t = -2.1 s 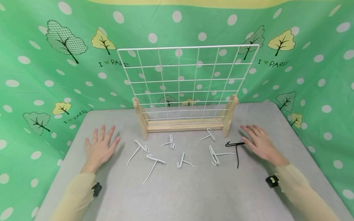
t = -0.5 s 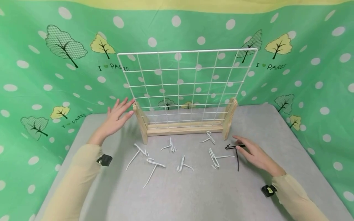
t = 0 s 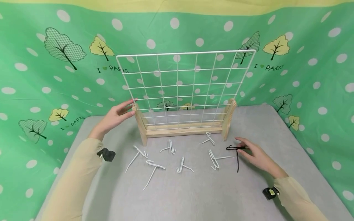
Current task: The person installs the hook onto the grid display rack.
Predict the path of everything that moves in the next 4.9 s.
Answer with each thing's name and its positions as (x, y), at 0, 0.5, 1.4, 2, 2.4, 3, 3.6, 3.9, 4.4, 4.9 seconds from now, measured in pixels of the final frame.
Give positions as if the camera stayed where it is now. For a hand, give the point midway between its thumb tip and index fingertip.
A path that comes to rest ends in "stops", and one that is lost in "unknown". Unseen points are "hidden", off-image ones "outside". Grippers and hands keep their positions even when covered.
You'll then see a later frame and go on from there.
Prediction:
black wire hook: (237, 150) (238, 150) (238, 150) (240, 149) (239, 143) (233, 136) (233, 131) (233, 130) (235, 128) (236, 119)
right hand: (236, 145) (240, 147) (241, 146) (243, 146) (240, 140) (235, 134) (235, 129) (235, 126) (237, 126) (239, 116)

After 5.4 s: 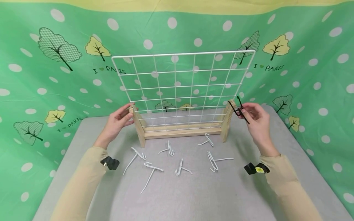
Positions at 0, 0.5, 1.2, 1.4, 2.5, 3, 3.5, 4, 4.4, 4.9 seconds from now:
black wire hook: (239, 111) (240, 106) (235, 107) (234, 108) (226, 116) (226, 115) (225, 114) (224, 114) (224, 115) (224, 117)
right hand: (241, 108) (242, 103) (236, 105) (235, 106) (226, 116) (226, 116) (226, 116) (225, 116) (224, 119) (224, 121)

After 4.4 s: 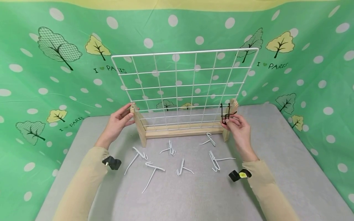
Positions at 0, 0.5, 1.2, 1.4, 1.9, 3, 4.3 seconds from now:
right hand: (226, 119) (226, 121) (225, 128) (224, 130) (224, 134) (217, 149) (214, 156)

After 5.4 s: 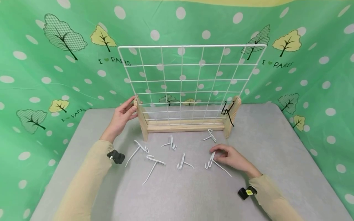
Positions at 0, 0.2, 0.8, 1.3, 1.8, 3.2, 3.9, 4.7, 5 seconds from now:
long white wire hook: (212, 161) (211, 160) (210, 158) (209, 158) (210, 153) (212, 127) (223, 109) (230, 88) (231, 81)
right hand: (211, 157) (210, 156) (208, 156) (208, 156) (210, 150) (215, 124) (228, 105) (235, 84) (236, 76)

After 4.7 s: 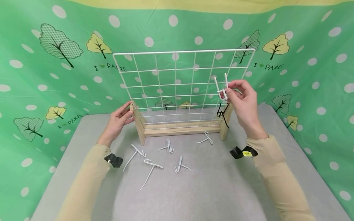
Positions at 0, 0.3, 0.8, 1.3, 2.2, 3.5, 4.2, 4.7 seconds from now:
long white wire hook: (222, 91) (223, 84) (223, 77) (222, 83) (217, 80) stops
right hand: (226, 87) (227, 79) (226, 74) (224, 81) (222, 109) (204, 137) (207, 138) (211, 140)

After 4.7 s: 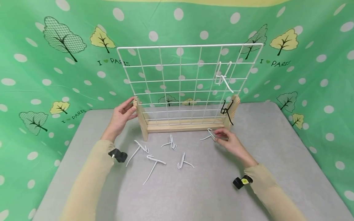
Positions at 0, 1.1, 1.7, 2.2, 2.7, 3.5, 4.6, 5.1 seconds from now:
short white wire hook: (211, 135) (210, 133) (205, 135) (204, 137) (201, 137) (201, 134) (204, 126) (204, 121)
right hand: (214, 137) (212, 137) (207, 138) (207, 139) (204, 139) (203, 137) (206, 129) (206, 125)

